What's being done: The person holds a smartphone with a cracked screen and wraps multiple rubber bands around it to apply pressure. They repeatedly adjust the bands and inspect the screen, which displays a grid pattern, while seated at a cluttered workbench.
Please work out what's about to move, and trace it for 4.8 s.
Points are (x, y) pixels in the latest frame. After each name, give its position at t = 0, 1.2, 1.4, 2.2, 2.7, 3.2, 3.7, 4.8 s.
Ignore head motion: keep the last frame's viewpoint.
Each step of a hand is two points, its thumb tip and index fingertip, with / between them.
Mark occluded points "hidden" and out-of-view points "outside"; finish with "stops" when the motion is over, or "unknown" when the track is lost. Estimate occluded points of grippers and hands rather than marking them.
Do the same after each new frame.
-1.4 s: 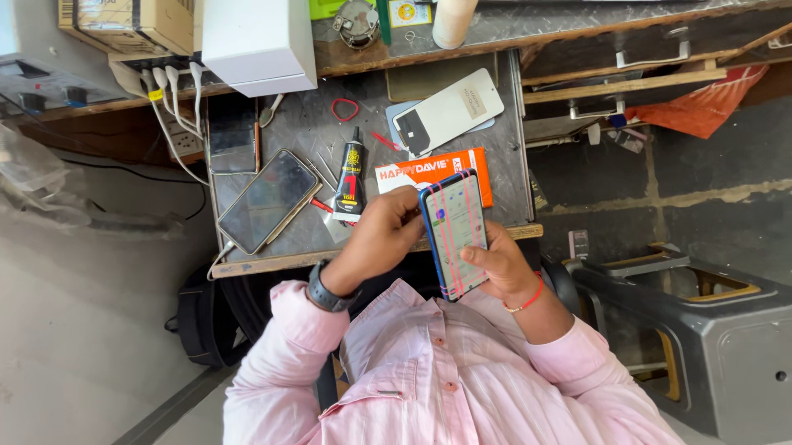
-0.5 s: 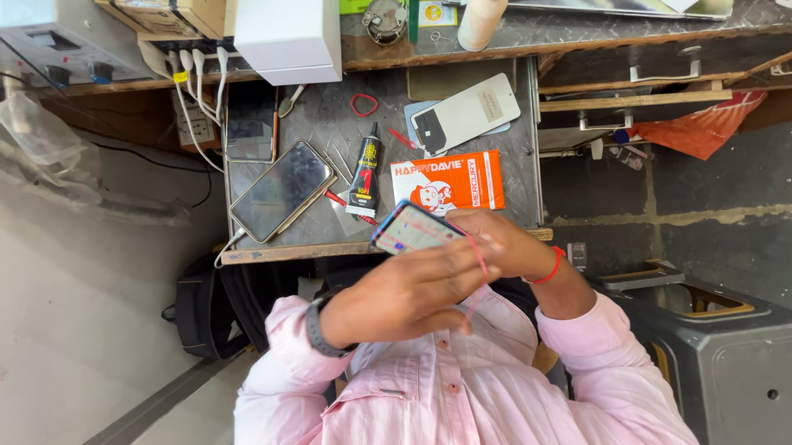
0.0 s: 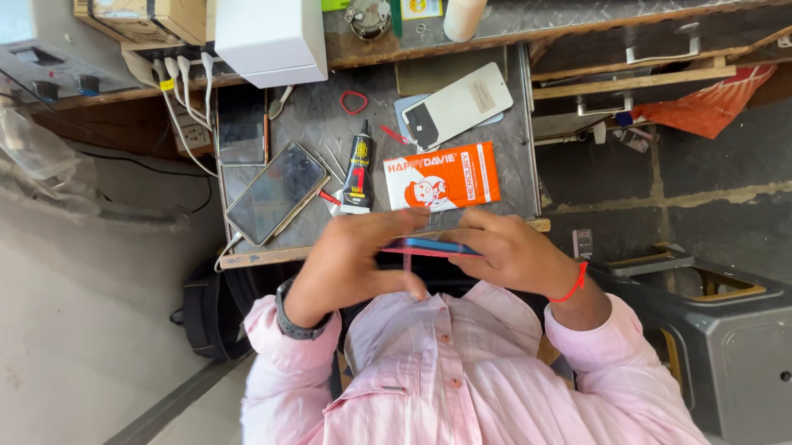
blue smartphone with rubber bands: (433, 245) (439, 267) (444, 259) (467, 200) (475, 198) (464, 208) (474, 198) (489, 193)
red rubber band: (407, 260) (440, 246) (413, 223) hidden hidden hidden hidden hidden
left hand: (421, 301)/(415, 224) (430, 237)/(436, 229) (397, 219)/(404, 209) (450, 264)/(409, 213) (467, 276)/(444, 212) (457, 282)/(423, 196) (461, 275)/(436, 209) (453, 271)/(430, 217)
right hand: (457, 266)/(445, 244) (450, 275)/(435, 252) (466, 276)/(446, 258) (512, 193)/(461, 181) (512, 190)/(472, 178) (503, 209)/(457, 188) (516, 190)/(463, 177) (525, 205)/(469, 181)

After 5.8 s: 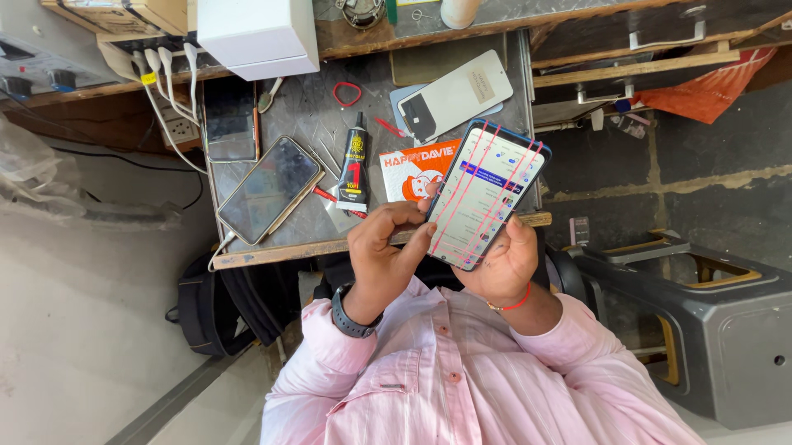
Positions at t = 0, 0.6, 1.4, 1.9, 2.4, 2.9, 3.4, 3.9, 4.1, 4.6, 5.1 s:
blue smartphone with rubber bands: (486, 195) (480, 194) (488, 188) (486, 192) (485, 190) (473, 216) (498, 231) (490, 230) (468, 246) (532, 221) (468, 239)
red rubber band: (346, 94) (346, 94) (346, 94) (346, 94) (346, 94) (346, 94) (348, 96) (383, 162) (429, 221) (418, 218) (414, 247)
left hand: (430, 225)/(417, 217) (441, 231)/(421, 217) (474, 261)/(459, 216) (443, 252)/(426, 216) (436, 249)/(420, 215) (382, 195)/(378, 175) (328, 104)/(334, 100) (381, 165)/(385, 167) (426, 225)/(428, 228) (351, 206)/(348, 226) (395, 227)/(414, 210)
right hand: (520, 215)/(453, 182) (515, 210)/(454, 180) (525, 204)/(466, 171) (523, 206)/(464, 174) (526, 202)/(466, 176) (534, 213)/(447, 196) (559, 221)/(471, 201) (538, 242)/(459, 198) (508, 260)/(435, 228) (579, 245)/(499, 201) (521, 243)/(436, 229)

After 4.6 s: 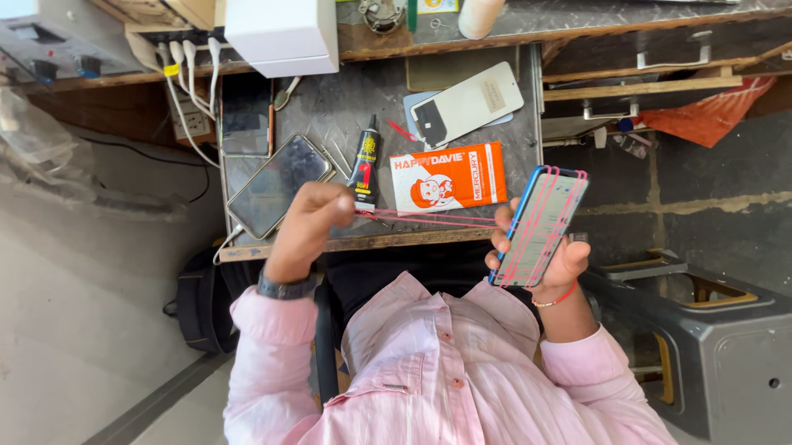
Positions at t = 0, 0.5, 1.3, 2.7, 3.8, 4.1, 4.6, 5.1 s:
blue smartphone with rubber bands: (540, 227) (475, 242) (462, 264) (455, 264) (468, 253) (468, 265) (464, 256) (455, 257)
red rubber band: (427, 219) (423, 248) (440, 252) (446, 249) (425, 226) (433, 225) (436, 214) hidden
left hand: (361, 205)/(356, 224) (403, 228)/(422, 212) (421, 269)/(423, 231) (440, 258)/(445, 227) (394, 207)/(405, 198) (406, 207)/(421, 202) (415, 214)/(428, 204) (410, 211)/(429, 186)
right hand: (585, 253)/(507, 206) (529, 248)/(444, 231) (519, 289)/(436, 266) (478, 315)/(427, 273) (510, 281)/(433, 244) (512, 294)/(432, 262) (515, 270)/(428, 243) (506, 235)/(422, 248)

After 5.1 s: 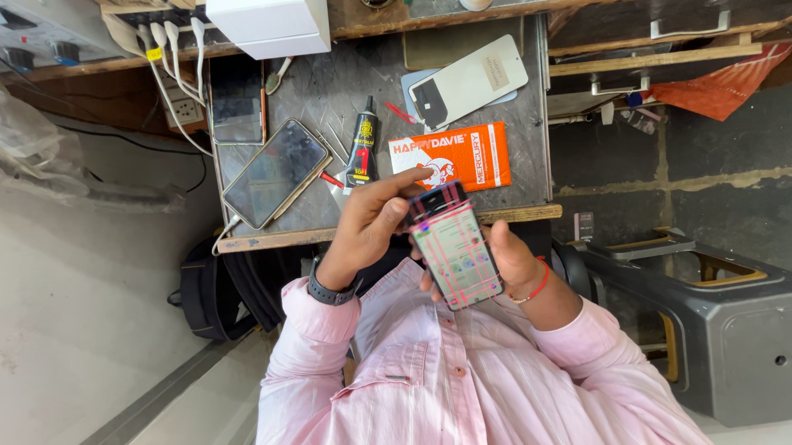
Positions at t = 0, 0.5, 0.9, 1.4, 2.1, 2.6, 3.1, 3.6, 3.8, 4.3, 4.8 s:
blue smartphone with rubber bands: (454, 246) (439, 207) (460, 184) (454, 148) (420, 59) (411, 53) (419, 56) (405, 52) (395, 53) (407, 57) (416, 54)
left hand: (406, 200)/(426, 173) (361, 181)/(394, 167) (387, 182)/(404, 165) (417, 156)/(434, 151) (389, 71)/(409, 45) (373, 63)/(406, 40) (381, 78)/(413, 50) (358, 59)/(407, 53) (355, 53)/(409, 58) (366, 59)/(412, 62) (376, 62)/(410, 48)
right hand: (506, 222)/(420, 237) (552, 173)/(446, 181) (569, 145)/(489, 133) (512, 62)/(453, 69) (452, 46)/(432, 31) (418, 84)/(423, 35) (454, 59)/(430, 44) (471, 47)/(415, 31) (444, 75)/(397, 46) (452, 61)/(408, 56) (408, 95)/(418, 40)

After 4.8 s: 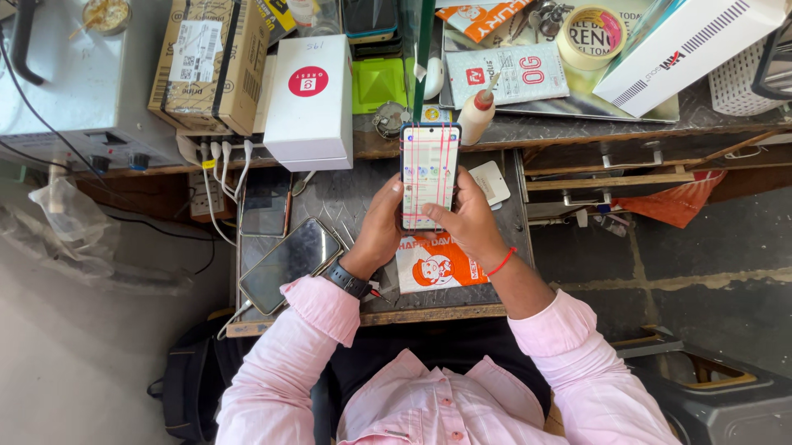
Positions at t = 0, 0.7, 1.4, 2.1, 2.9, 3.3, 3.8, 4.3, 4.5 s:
blue smartphone with rubber bands: (429, 177) (421, 174) (423, 173) (436, 177) (427, 174) (428, 174) (428, 173) (454, 193) (457, 195)
left hand: (398, 181)/(424, 171) (395, 184)/(417, 163) (398, 186)/(419, 170) (410, 192)/(428, 178) (404, 190)/(424, 168) (402, 190)/(423, 170) (405, 191)/(423, 173) (430, 207)/(445, 188) (434, 210)/(449, 193)
right hand: (423, 207)/(431, 167) (414, 233)/(427, 168) (421, 213)/(427, 170) (436, 190)/(435, 168) (421, 225)/(435, 169) (423, 218)/(433, 171) (430, 217)/(432, 164) (483, 166)/(469, 155) (501, 160)/(478, 160)

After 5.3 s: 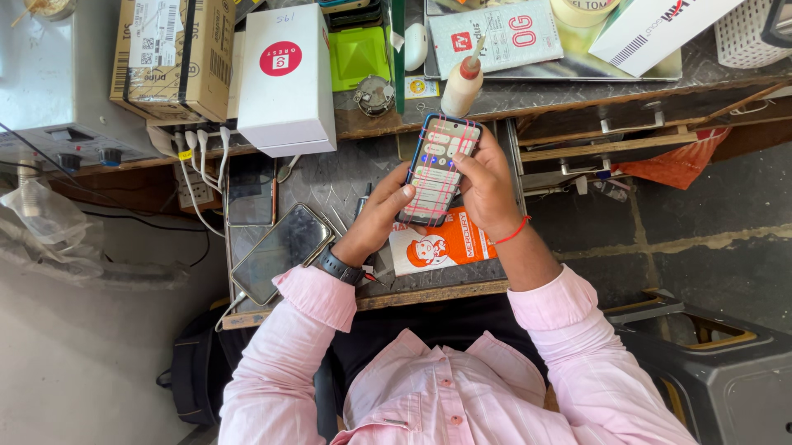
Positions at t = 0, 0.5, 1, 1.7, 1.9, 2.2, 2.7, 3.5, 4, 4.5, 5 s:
blue smartphone with rubber bands: (441, 171) (440, 170) (443, 170) (435, 164) (435, 165) (432, 162) (426, 160) (428, 160) (426, 158) stops
left hand: (411, 186)/(429, 167) (413, 190)/(429, 168) (417, 191)/(431, 167) (403, 184)/(425, 163) (404, 185)/(422, 159) (395, 184)/(422, 159) (385, 184)/(419, 158) (390, 187)/(417, 158) (387, 185)/(417, 157) (386, 184)/(412, 155) (387, 185)/(410, 154)
right hand: (458, 155)/(452, 127) (476, 143)/(457, 129) (492, 137)/(463, 130) (474, 148)/(449, 128) (472, 150)/(449, 128) (453, 165)/(436, 135) (437, 185)/(430, 131) (430, 170)/(431, 141) (437, 165)/(428, 142) (428, 173)/(423, 149) (417, 185)/(422, 139)

